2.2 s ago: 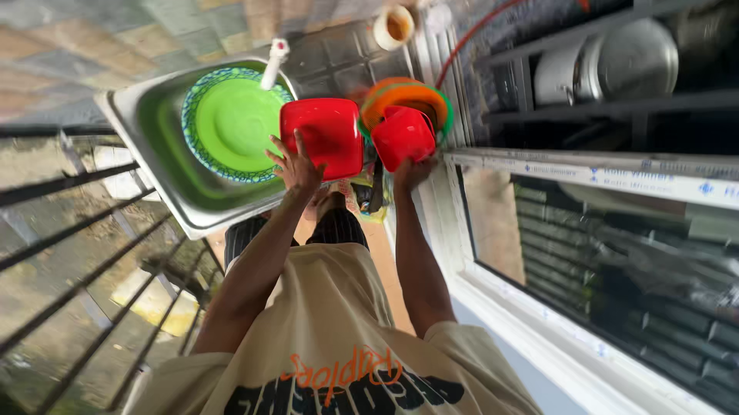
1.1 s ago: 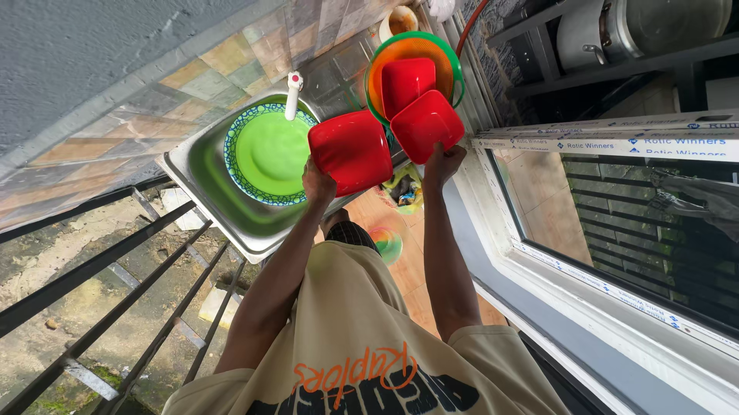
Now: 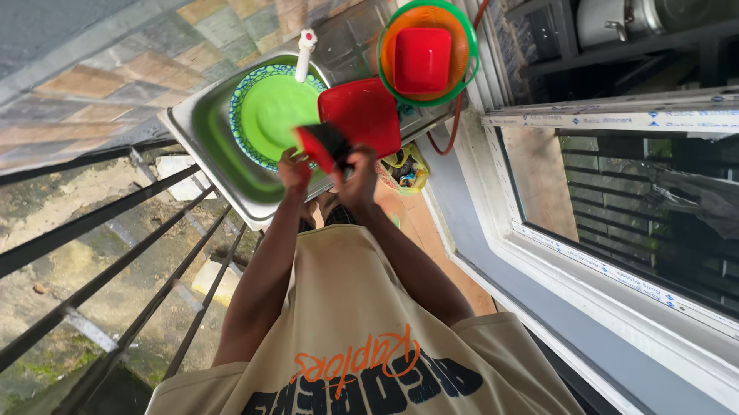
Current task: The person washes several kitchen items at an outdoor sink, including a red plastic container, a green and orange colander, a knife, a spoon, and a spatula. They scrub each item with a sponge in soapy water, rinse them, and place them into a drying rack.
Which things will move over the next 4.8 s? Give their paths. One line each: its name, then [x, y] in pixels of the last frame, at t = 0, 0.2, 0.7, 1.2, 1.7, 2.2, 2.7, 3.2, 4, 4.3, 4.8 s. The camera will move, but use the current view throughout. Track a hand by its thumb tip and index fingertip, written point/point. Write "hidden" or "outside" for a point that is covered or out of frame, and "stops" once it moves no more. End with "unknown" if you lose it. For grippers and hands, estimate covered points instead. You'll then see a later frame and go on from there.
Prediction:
large red square container: [360, 115] [360, 115] [360, 115] [376, 113] [376, 111] [370, 116] stops
small red square bowl: [322, 148] [322, 154] [370, 129] [371, 122] [371, 122] [371, 122] [371, 122] [371, 122] hidden hidden hidden
small red square bowl: [421, 61] [421, 61] [421, 61] [421, 61] [421, 55] [435, 56] [314, 151] [284, 187] [373, 121] stops
left hand: [304, 160]/[297, 146] [282, 174]/[278, 166] [333, 152]/[322, 137] [351, 151]/[345, 144] [357, 149]/[352, 134] [342, 155]/[340, 137] [287, 189]/[284, 180] [270, 216]/[266, 209] [345, 159]/[338, 147] [349, 149]/[335, 138] [347, 144]/[336, 131]
right hand: [337, 169]/[353, 161] [336, 159]/[353, 156] [388, 140]/[389, 145] [438, 105]/[443, 106] [446, 66]/[452, 66] [451, 79]/[456, 76] [325, 182]/[336, 179] [299, 206]/[309, 203] [412, 112]/[415, 111] [439, 101]/[438, 105] [446, 91]/[450, 82]

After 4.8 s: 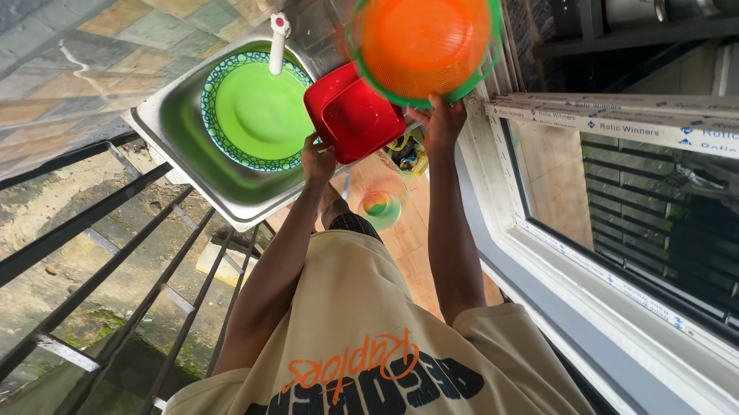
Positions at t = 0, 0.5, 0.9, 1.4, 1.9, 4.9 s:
large red square container: [353, 113] [319, 82] [314, 48] [359, 104] stops
green and orange colander: [424, 41] [381, 94] [384, 61] [388, 55] stops
metal knife: [346, 183] [346, 183] [346, 183] [346, 183] [346, 183] [391, 198]
purple-handled serving spoon and wooden spatula: hidden hidden hidden hidden [365, 183] [329, 165]
left hand: [330, 146]/[318, 131] [331, 125]/[330, 131] [329, 93]/[330, 95] [319, 131]/[319, 123] [316, 224]/[314, 218] [354, 157]/[352, 157]
right hand: [436, 92]/[443, 80] [409, 137]/[407, 129] [421, 105]/[414, 108] [419, 139]/[405, 141] [397, 241]/[393, 239] [394, 191]/[395, 192]

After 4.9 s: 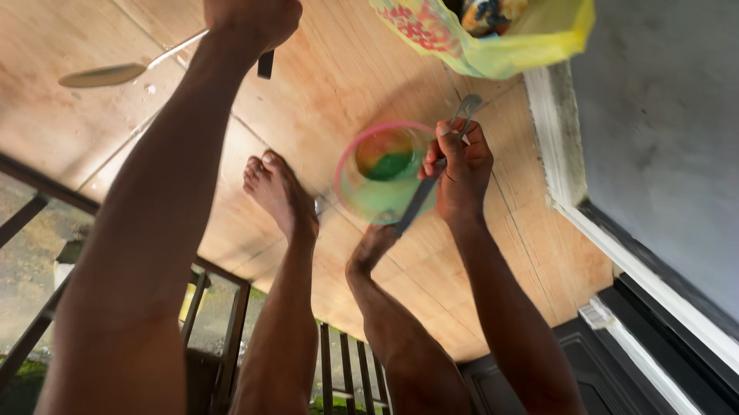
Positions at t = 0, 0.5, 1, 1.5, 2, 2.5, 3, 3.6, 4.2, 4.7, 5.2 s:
metal knife: [436, 168] outside hidden hidden hidden hidden hidden hidden hidden hidden hidden
left hand: [279, 4]/[273, 6] outside unknown
right hand: [442, 129]/[446, 131] [487, 414]/[462, 352] unknown

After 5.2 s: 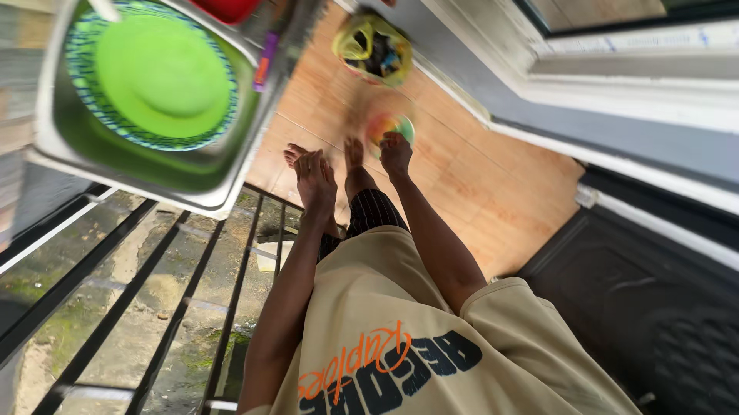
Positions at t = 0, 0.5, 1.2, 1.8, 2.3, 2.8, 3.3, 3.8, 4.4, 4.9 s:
green and orange colander: outside outside outside outside outside outside [74, 21] [72, 91] [49, 198] [104, 198]
translucent pink and green bowl: [389, 128] [389, 128] [380, 138] [383, 146] [347, 95] outside outside outside outside outside
left hand: [327, 164]/[320, 150] [382, 173]/[379, 164] [384, 173]/[381, 167] [371, 166]/[365, 159] [217, 74]/[188, 64] outside [83, 96]/[81, 86] [95, 167]/[90, 156] [84, 255]/[83, 248] [96, 270]/[107, 265]
right hand: [383, 142]/[384, 137] [419, 155]/[421, 151] [404, 133]/[407, 133] [411, 152]/[418, 156] [399, 127]/[407, 132] outside/[462, 9] outside outside outside [86, 57]/[49, 25]

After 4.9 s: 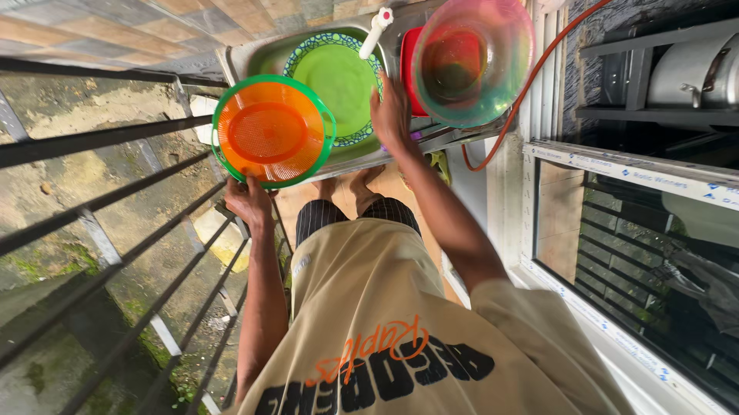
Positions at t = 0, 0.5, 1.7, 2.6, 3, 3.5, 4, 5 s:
green and orange colander: [273, 130] [276, 125] [316, 132] [339, 81] [336, 74] [334, 79] [330, 73] [319, 78]
left hand: [248, 171]/[252, 172] [250, 168]/[252, 164] [280, 163]/[280, 163] [303, 96]/[294, 85] [301, 90]/[296, 86] [307, 95]/[294, 86] [305, 89]/[291, 89] [279, 90]/[293, 98]
right hand: [375, 91]/[380, 71] [381, 20]/[384, 2] [358, 119]/[374, 106] [333, 122]/[332, 101] [324, 104]/[329, 79] [310, 120]/[311, 111] [298, 119]/[301, 105] [315, 117]/[311, 110]

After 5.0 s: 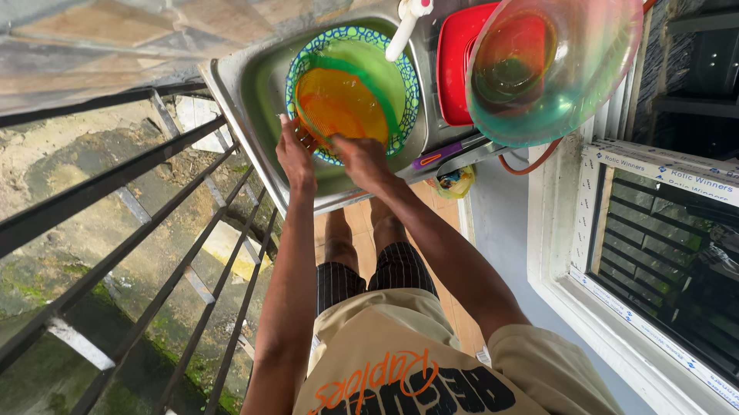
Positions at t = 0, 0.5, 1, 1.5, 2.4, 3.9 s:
green and orange colander: [344, 104] [356, 85] [344, 99] [354, 106] [359, 101] [333, 136]
left hand: [287, 116]/[305, 122] [307, 134]/[305, 130] [292, 146]/[291, 142] [295, 160]/[295, 163] [323, 115]/[310, 106] [311, 170]/[289, 143]
right hand: [337, 149]/[332, 140] [335, 108]/[345, 84] [322, 148]/[315, 137] [340, 160]/[328, 147] [351, 167]/[343, 149] [511, 147]/[486, 138]

